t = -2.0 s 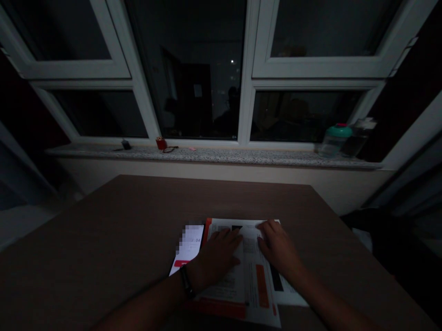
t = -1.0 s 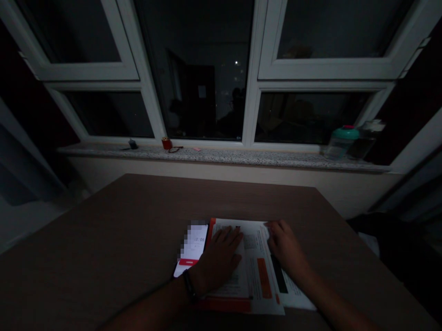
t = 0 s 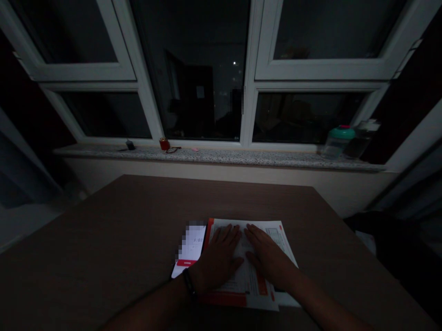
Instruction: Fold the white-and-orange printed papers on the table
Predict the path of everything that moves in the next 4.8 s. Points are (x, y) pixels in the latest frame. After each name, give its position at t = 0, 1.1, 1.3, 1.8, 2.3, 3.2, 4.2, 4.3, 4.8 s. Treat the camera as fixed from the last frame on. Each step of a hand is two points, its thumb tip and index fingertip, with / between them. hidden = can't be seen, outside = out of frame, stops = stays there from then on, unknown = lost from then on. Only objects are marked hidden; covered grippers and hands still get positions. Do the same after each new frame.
white paper strip with orange bar: (261, 273) (261, 271) (261, 271) (261, 271) (262, 267) (263, 266) (262, 265) (259, 260) (258, 255)

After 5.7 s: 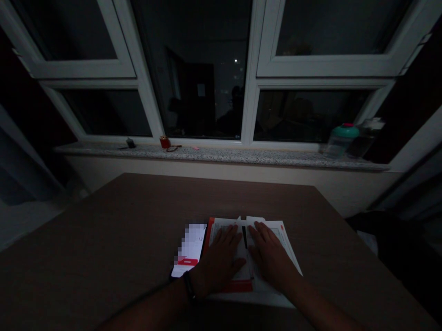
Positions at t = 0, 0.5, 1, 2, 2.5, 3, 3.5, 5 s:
white-and-orange printed sheet: (233, 262) (231, 259) (230, 259) (224, 257) (224, 257) (224, 257) (225, 258) (232, 249)
white paper strip with orange bar: (262, 254) (257, 248) (262, 248) (256, 251) (258, 248) (278, 240) (334, 211) (334, 211)
left hand: (244, 261)/(245, 235) (243, 262)/(245, 236) (244, 261)/(244, 235) (234, 257)/(243, 236) (240, 258)/(244, 236) (242, 260)/(246, 237) (242, 259)/(245, 236) (248, 273)/(244, 237)
right hand: (253, 247)/(250, 230) (252, 249)/(247, 231) (253, 249)/(250, 231) (253, 254)/(247, 231) (256, 256)/(247, 233) (260, 252)/(246, 238) (261, 247)/(258, 238) (266, 238)/(262, 237)

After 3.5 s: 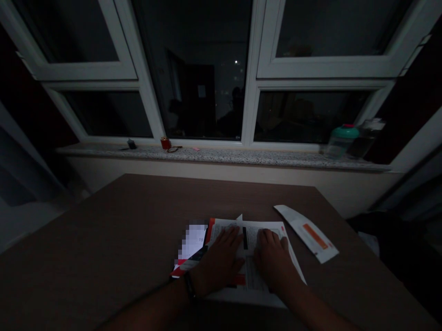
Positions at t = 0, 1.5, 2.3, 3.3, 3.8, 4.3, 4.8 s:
white-and-orange printed sheet: (225, 258) (233, 250) (239, 250) (242, 261) (242, 259) (245, 253) (250, 264)
left hand: (242, 260)/(246, 237) (249, 274)/(245, 238) (245, 268)/(252, 239) (250, 293)/(257, 245) (247, 273)/(254, 245) (241, 245)/(245, 230) (239, 242)/(244, 228)
right hand: (262, 248)/(258, 239) (267, 239)/(262, 238) (265, 243)/(261, 243) (262, 243)/(258, 241) (261, 241)/(259, 242) (263, 247)/(258, 240) (265, 249)/(264, 227)

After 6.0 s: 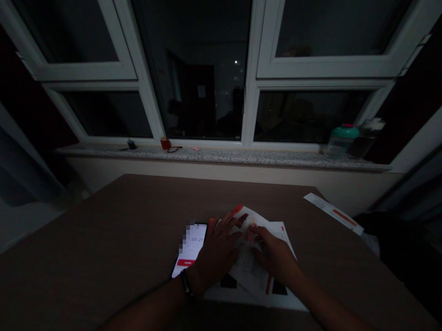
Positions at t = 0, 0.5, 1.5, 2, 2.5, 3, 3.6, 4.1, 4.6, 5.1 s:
white-and-orange printed sheet: (247, 255) (247, 256) (232, 254) (236, 254) (240, 252) (239, 248) (237, 245) (243, 246) (244, 240) (246, 238)
small pink paper cutter: hidden hidden (269, 229) (270, 226) (259, 231) (255, 236) hidden hidden hidden (251, 237)
left hand: (233, 247)/(245, 236) (242, 263)/(251, 240) (233, 253)/(243, 233) (242, 263)/(248, 235) (241, 263)/(247, 234) (240, 258)/(244, 237) (237, 255)/(236, 235) (240, 263)/(242, 238) (245, 266)/(248, 246) (238, 262)/(253, 242)
right hand: (257, 250)/(250, 230) (256, 246)/(251, 242) (267, 233)/(268, 226) (275, 228)/(273, 223) (266, 235)/(261, 227) (260, 241)/(256, 232) (254, 262)/(244, 236) (257, 254)/(247, 233) (259, 247)/(248, 229) (257, 247)/(249, 231)

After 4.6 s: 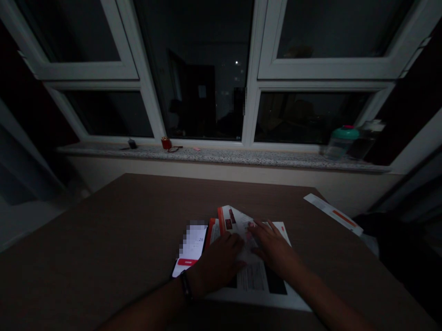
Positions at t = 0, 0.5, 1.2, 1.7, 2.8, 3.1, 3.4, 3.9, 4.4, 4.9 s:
small pink paper cutter: hidden (251, 237) (250, 244) (253, 245) (254, 246) (253, 247) hidden hidden hidden hidden
left hand: (245, 266)/(248, 246) (238, 262)/(253, 242) (238, 255)/(247, 241) (239, 256)/(247, 246) (240, 258)/(244, 258) (240, 259)/(243, 259) (242, 262)/(242, 260) (242, 259)/(242, 256) (238, 255)/(241, 256) (235, 258)/(240, 258)
right hand: (259, 247)/(249, 230) (258, 247)/(250, 231) (255, 248)/(248, 241) (256, 253)/(247, 243) (253, 251)/(252, 251) (254, 251)/(245, 244) (250, 249)/(247, 253) (253, 253)/(243, 249) (251, 259)/(246, 261) (251, 263)/(246, 261)

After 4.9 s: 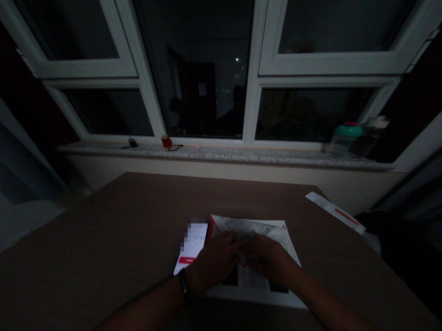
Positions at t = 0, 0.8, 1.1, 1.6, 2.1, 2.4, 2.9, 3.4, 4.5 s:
left hand: (236, 256)/(241, 256) (238, 256)/(241, 257) (238, 257)/(240, 257) (234, 253)/(238, 257) (237, 256)/(240, 257) (241, 262)/(242, 257) (243, 266)/(240, 248) (244, 267)/(237, 248) (242, 266)/(249, 251)
right hand: (252, 261)/(247, 259) (250, 262)/(245, 259) (250, 261)/(246, 260) (251, 262)/(246, 260) (251, 253)/(245, 255) (255, 248)/(247, 246) (251, 254)/(245, 245) (250, 257)/(246, 248) (250, 260)/(247, 251)

